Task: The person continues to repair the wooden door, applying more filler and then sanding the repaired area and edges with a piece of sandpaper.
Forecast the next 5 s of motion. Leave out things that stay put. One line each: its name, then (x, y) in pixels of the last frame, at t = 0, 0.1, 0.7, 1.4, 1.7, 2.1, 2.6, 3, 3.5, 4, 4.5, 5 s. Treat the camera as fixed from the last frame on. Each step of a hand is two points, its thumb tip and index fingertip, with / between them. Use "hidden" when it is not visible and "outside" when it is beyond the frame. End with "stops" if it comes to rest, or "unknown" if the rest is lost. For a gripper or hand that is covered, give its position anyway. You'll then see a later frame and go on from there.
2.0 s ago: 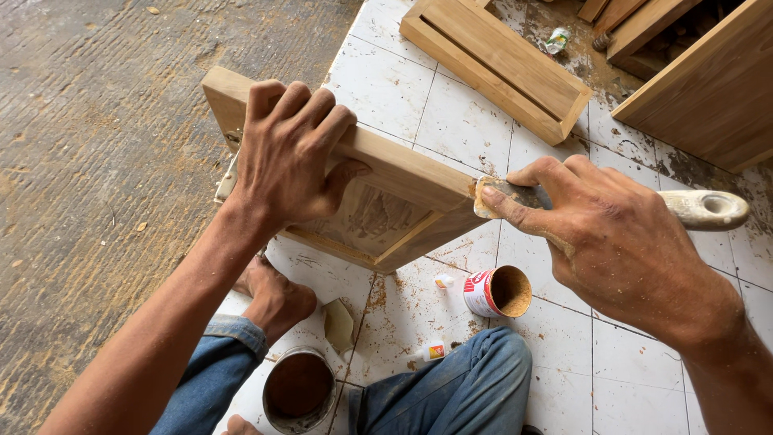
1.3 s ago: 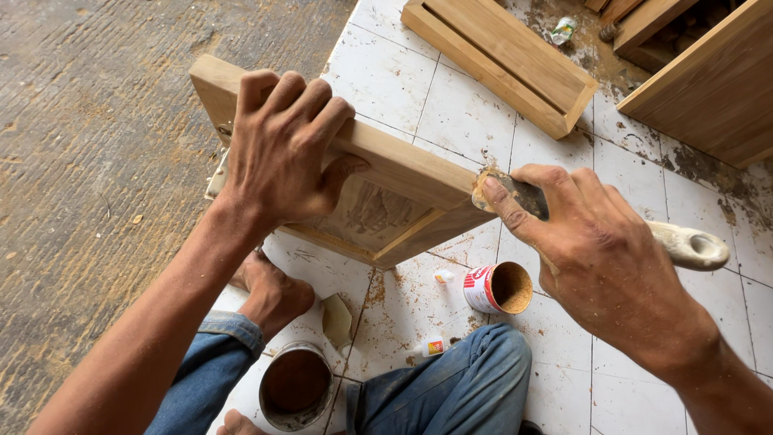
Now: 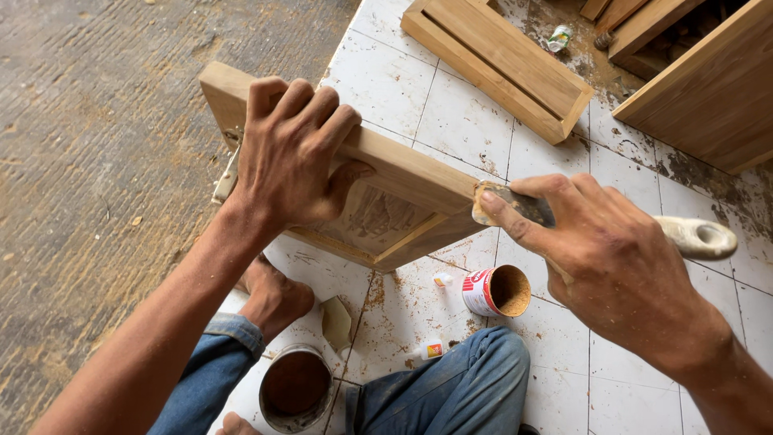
wooden cabinet door with hinges: (356, 193) (356, 194) (362, 195) (366, 196) (365, 198) (364, 197) (373, 197) (376, 210) (377, 219) (387, 231) stops
putty knife with white handle: (604, 222) (605, 226) (633, 207) (641, 214) (634, 223) (630, 219) (635, 220) (635, 241) (529, 243) (476, 181) (469, 176) (474, 174)
left hand: (376, 164)/(337, 138) (379, 165)/(337, 138) (372, 164)/(338, 140) (377, 165)/(340, 142) (374, 167)/(341, 144) (374, 170)/(342, 143) (385, 168)/(347, 147) (380, 145)/(353, 150) (429, 140)/(455, 97) (488, 144)/(500, 120) (489, 149)/(509, 126) (479, 144)/(490, 140)
right hand: (562, 225)/(485, 199) (570, 230)/(487, 201) (566, 213)/(489, 192) (583, 230)/(500, 203) (581, 237)/(496, 205) (579, 234)/(497, 200) (585, 231)/(501, 202) (562, 270)/(529, 218) (485, 282)/(438, 251) (430, 260)/(448, 270) (446, 263)/(463, 251) (431, 255)/(456, 260)

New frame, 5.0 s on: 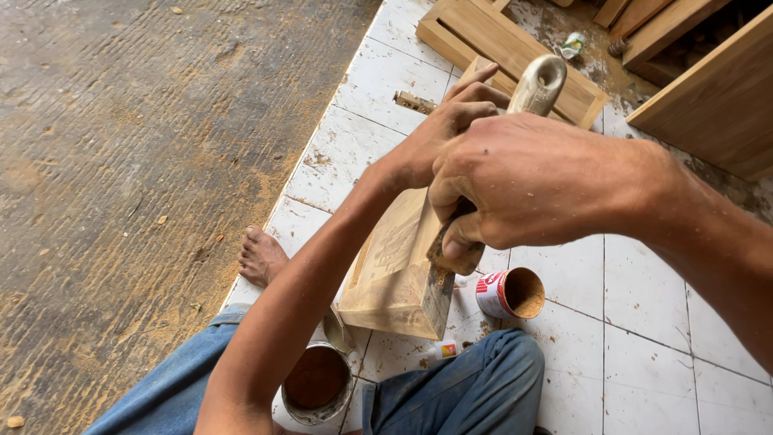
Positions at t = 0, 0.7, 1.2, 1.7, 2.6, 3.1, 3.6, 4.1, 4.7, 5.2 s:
wooden cabinet door with hinges: (408, 227) (410, 232) (411, 231) (411, 231) (412, 233) (416, 225) (428, 207) (428, 200) (423, 195) (431, 196)
putty knife with white handle: (499, 172) (503, 160) (526, 126) (517, 132) (519, 150) (599, 180) (701, 281) (662, 226) (640, 220) (722, 219)
left hand: (501, 145)/(510, 143) (508, 146)/(524, 144) (503, 154)/(510, 148) (501, 148)/(523, 138) (517, 173)/(518, 108) (492, 157)/(483, 151) (456, 117)/(442, 121) (438, 116)/(426, 123) stops
right hand: (457, 248)/(481, 252) (459, 245)/(480, 245) (468, 221)/(478, 220) (462, 244)/(463, 231) (459, 242)/(476, 242) (491, 213)/(532, 233) (631, 272)/(594, 214) (591, 216)/(576, 200) (573, 214)/(559, 218) (651, 225)/(643, 192)

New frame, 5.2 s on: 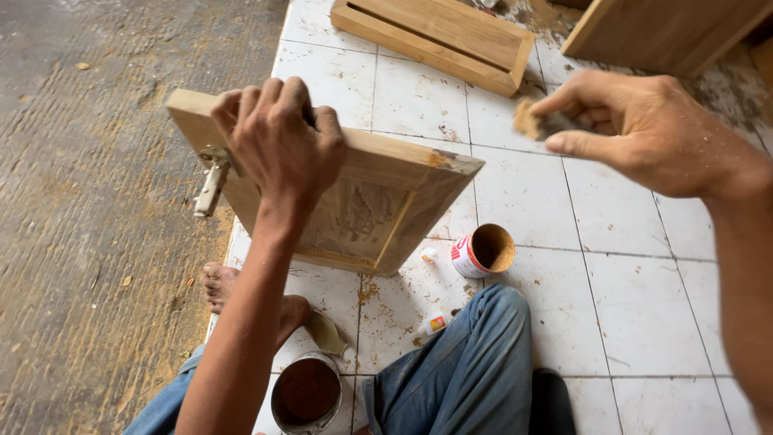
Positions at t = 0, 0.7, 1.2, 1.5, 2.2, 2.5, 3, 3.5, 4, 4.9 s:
wooden cabinet door with hinges: (338, 187) (344, 195) (348, 199) (342, 194) (335, 191) (330, 198) (335, 205) (320, 193) (329, 200) (293, 187)
putty knife with white handle: (604, 130) (517, 256) (505, 268) stops
piece of sandpaper: (325, 332) (325, 332) (325, 332) (325, 332) (325, 332) (325, 332) (325, 332) (325, 332) (325, 332) (348, 180)
left hand: (317, 112)/(308, 122) (307, 109)/(299, 123) (317, 102)/(315, 111) (317, 107)/(307, 125) (208, 315)/(206, 314) (228, 303)/(219, 302) (216, 329)/(214, 336) (191, 213)/(185, 161) (241, 215)/(220, 183) (255, 248)/(247, 223)
right hand: (547, 156)/(533, 124) (501, 252)/(487, 248) (508, 252)/(502, 234) (504, 244)/(506, 215) (425, 207)/(448, 187) (425, 223)/(449, 202) (423, 240)/(451, 209) (428, 160)/(435, 141) (328, 323)/(319, 310) (356, 209)/(350, 202)

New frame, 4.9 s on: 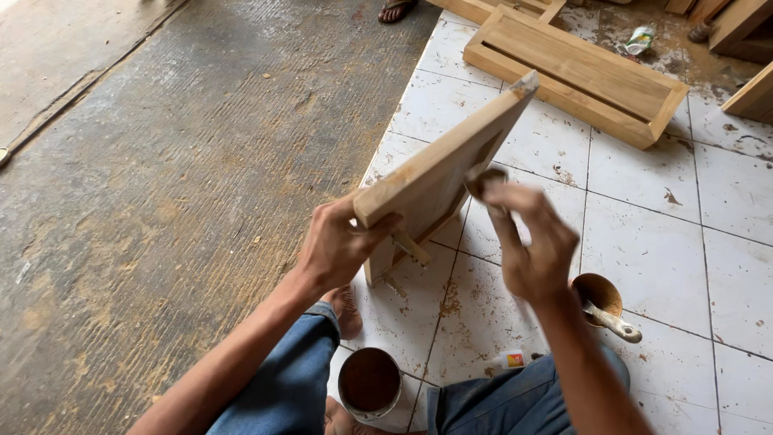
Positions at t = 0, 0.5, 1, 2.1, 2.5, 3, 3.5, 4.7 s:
wooden cabinet door with hinges: (435, 181) (426, 168) (456, 165) (459, 171) (464, 183) (466, 179) (470, 178) (469, 172)
piece of sandpaper: (486, 184) (477, 109) (424, 175) (440, 188) (475, 157) (432, 207) (507, 160) (483, 122)
left hand: (395, 223)/(391, 203) (396, 218)/(369, 234) (406, 227)/(392, 226) (406, 240)/(407, 219) (417, 244)/(415, 213) (416, 241)/(410, 219) (420, 247)/(417, 209) (420, 236)/(419, 204)
right hand: (490, 207)/(486, 200) (484, 154)/(447, 133) (436, 210)/(408, 193) (444, 211)/(413, 201) (478, 192)/(439, 192) (438, 204)/(420, 205) (483, 182)/(462, 184) (491, 164)/(455, 139)

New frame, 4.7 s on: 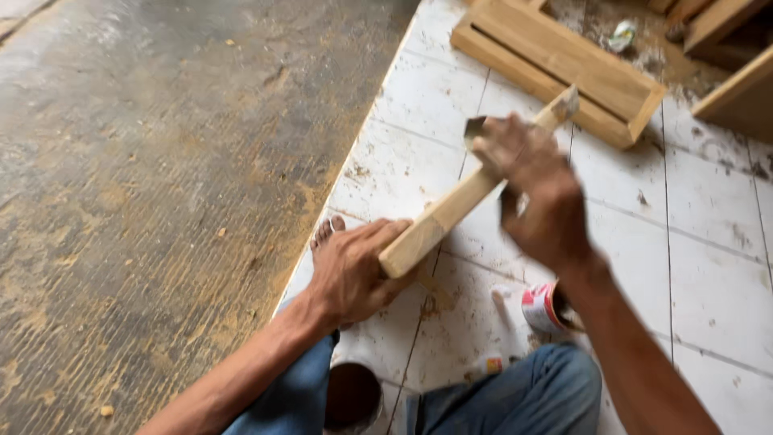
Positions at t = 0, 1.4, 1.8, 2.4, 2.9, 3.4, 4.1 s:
wooden cabinet door with hinges: (471, 193) (473, 197) (479, 187) (471, 201) (477, 206) (488, 210) (493, 209)
piece of sandpaper: (489, 137) (398, 224) (414, 225) (483, 164) (487, 174) (435, 249) (446, 240)
left hand: (414, 264)/(413, 226) (416, 273)/(413, 249) (420, 269)/(415, 242) (417, 270)/(422, 232) (425, 282)/(426, 238) (425, 287)/(427, 244) (417, 291)/(430, 246)
right hand: (498, 187)/(461, 160) (423, 258)/(394, 238) (459, 243)/(412, 227) (499, 210)/(467, 181) (499, 221)/(468, 198) (526, 174)/(506, 167) (479, 282)/(442, 255)

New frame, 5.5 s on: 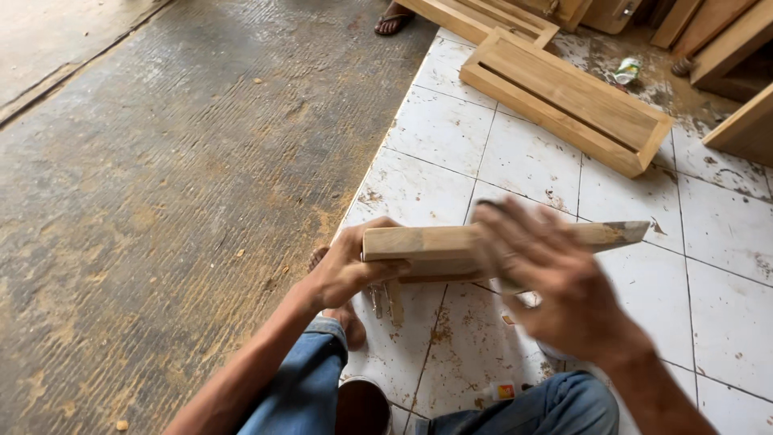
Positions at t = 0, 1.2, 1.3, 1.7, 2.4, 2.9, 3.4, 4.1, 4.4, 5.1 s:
wooden cabinet door with hinges: (471, 254) (496, 256) (486, 252) (488, 242) (500, 254) (507, 248) (502, 253) (518, 252) (520, 258) (528, 248)
piece of sandpaper: (493, 224) (410, 213) (370, 217) (522, 193) (442, 227) (508, 227) (516, 230) (467, 258) (609, 223) (479, 242)
left hand: (403, 266)/(404, 251) (387, 254)/(372, 227) (367, 254)/(352, 217) (423, 244)/(417, 236) (416, 274)/(415, 262) (436, 278)/(436, 254) (435, 283)/(441, 261) (442, 287)/(450, 264) (446, 287)/(454, 268) (438, 278)/(443, 268)
right hand: (488, 272)/(464, 229) (417, 283)/(415, 225) (401, 268)/(390, 219) (495, 238)/(504, 196) (441, 283)/(432, 238) (520, 271)/(499, 238) (508, 266)/(502, 234) (478, 296)/(476, 263) (590, 261)/(587, 223) (490, 291)/(469, 266)

